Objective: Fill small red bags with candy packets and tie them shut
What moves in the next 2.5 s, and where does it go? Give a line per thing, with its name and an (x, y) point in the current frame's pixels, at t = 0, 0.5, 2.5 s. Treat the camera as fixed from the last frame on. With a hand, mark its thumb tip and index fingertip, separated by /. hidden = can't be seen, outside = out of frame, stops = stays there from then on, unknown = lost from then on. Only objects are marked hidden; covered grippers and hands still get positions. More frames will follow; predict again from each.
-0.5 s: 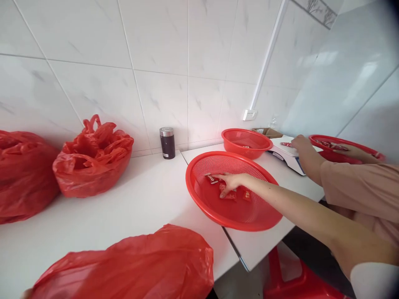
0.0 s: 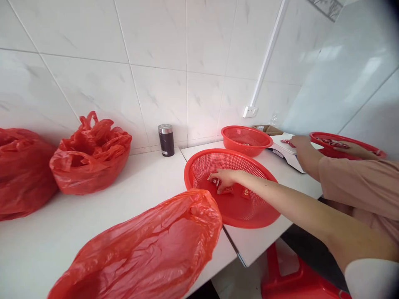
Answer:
handful of red candy packets: (221, 185) (217, 161) (158, 227)
small red wrapped candies: (246, 193) (246, 193) (174, 188)
right hand: (220, 195)/(210, 182) (206, 169)/(207, 161) (173, 196)/(165, 194)

